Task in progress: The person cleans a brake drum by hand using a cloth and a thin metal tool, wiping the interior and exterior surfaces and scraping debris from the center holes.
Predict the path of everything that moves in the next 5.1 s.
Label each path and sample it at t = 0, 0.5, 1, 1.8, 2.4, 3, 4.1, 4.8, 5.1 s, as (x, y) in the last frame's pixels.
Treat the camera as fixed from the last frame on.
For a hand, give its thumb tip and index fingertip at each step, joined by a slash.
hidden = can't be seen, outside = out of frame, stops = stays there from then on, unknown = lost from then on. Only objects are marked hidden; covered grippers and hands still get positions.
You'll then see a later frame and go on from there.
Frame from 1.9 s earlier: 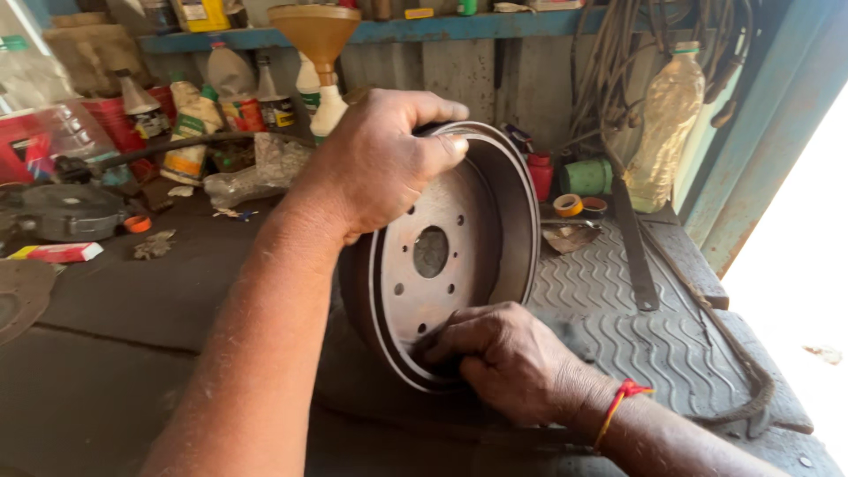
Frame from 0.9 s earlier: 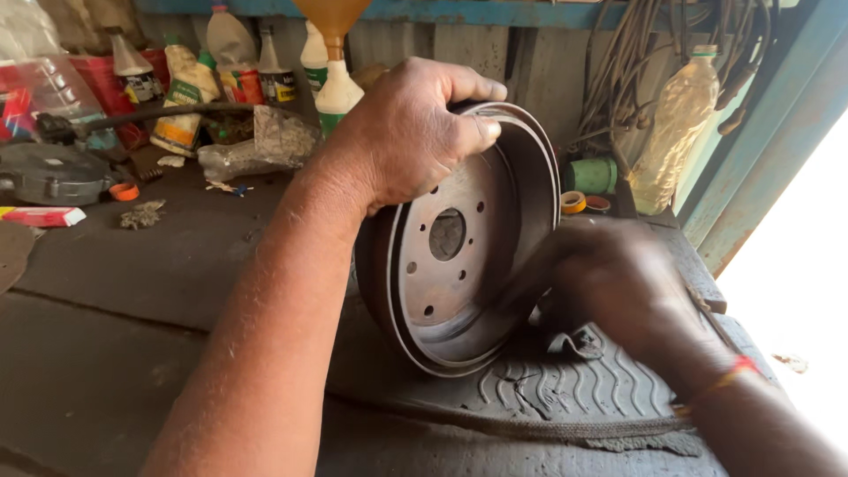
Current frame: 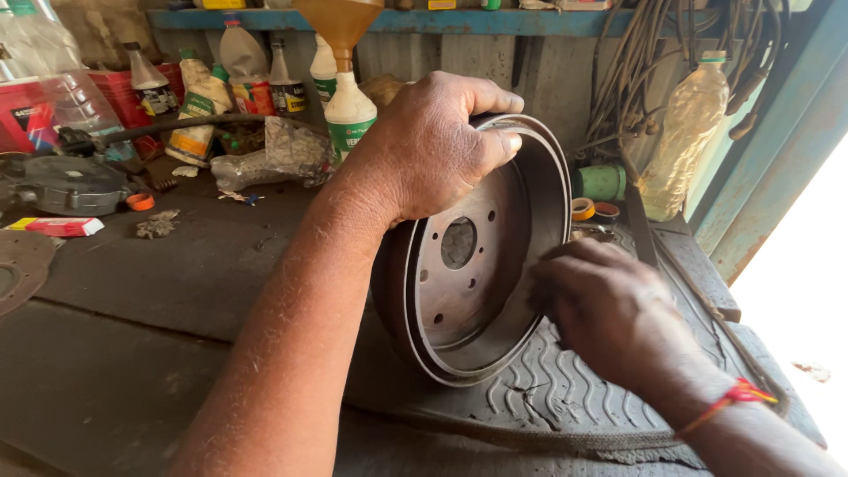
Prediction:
round metal brake drum: (472, 250) (468, 249) (470, 250) (469, 249) (468, 244) (462, 243) (524, 246) (477, 260) (469, 265)
dark cleaning cloth: (546, 285) (462, 349) (502, 290) (521, 437) (443, 345) (435, 334) hidden (457, 358) (526, 230)
left hand: (512, 137)/(509, 106) (512, 138)/(512, 102) (515, 143)/(514, 108) (512, 138)/(511, 102) (508, 139)/(512, 103) (511, 131)/(507, 106) (565, 93)/(553, 78) (507, 159)/(530, 106) (512, 171)/(537, 115)
right hand: (553, 293)/(535, 276) (490, 350)/(466, 344) (529, 299)/(532, 267) (532, 388)/(520, 400) (477, 367)/(427, 338) (439, 403)/(424, 332) (529, 261)/(496, 249) (488, 371)/(462, 361) (555, 270)/(520, 250)

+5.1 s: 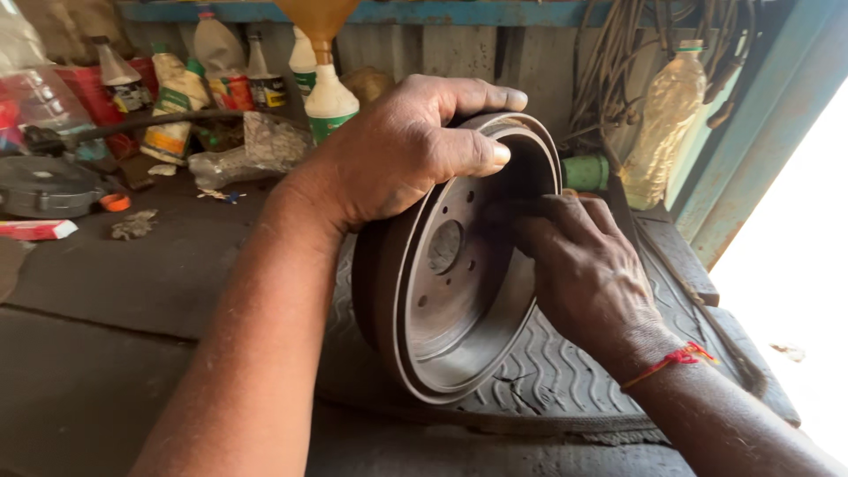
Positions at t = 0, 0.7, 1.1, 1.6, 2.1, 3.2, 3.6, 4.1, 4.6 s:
round metal brake drum: (454, 258) (460, 251) (459, 251) (458, 252) (461, 252) (468, 248) (451, 248) (430, 246) (513, 303)
dark cleaning cloth: (514, 220) (534, 437) (569, 299) (587, 251) (577, 246) (527, 272) (523, 271) (522, 242) (581, 260)
left hand: (493, 160)/(519, 101) (487, 145)/(515, 98) (495, 136)/(504, 97) (498, 131)/(500, 92) (501, 127)/(502, 93) (486, 145)/(517, 100) (446, 143)/(463, 93) (427, 123)/(450, 99) (438, 199)/(461, 186)
right hand: (545, 259)/(509, 240) (573, 412)/(536, 424) (603, 271)/(592, 268) (641, 238)/(609, 231) (626, 239)/(610, 222) (544, 280)/(565, 262) (543, 280)/(562, 263) (510, 268)/(541, 250) (593, 255)/(603, 247)

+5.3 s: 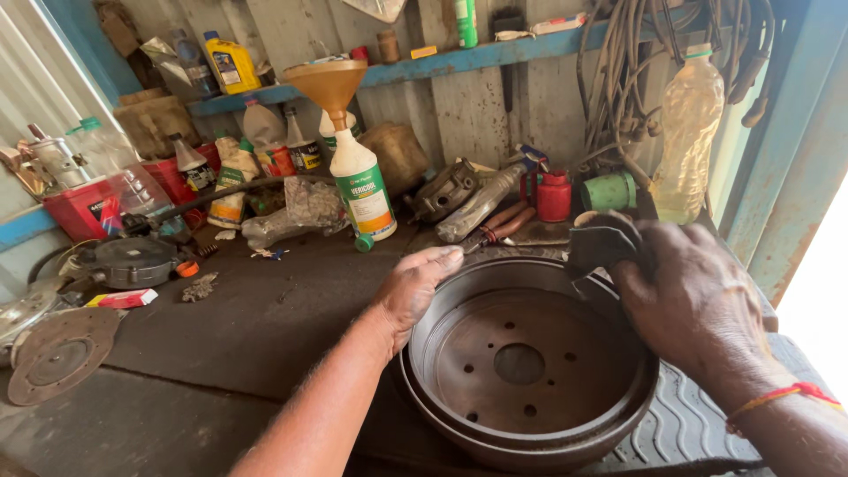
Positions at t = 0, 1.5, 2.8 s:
dark cleaning cloth: (604, 252) (490, 272) (577, 323)
left hand: (460, 254)/(467, 250) (482, 333)/(492, 310) (544, 349)/(553, 322)
right hand: (615, 260)/(637, 238) (594, 291)/(593, 274) (607, 299)/(598, 286)

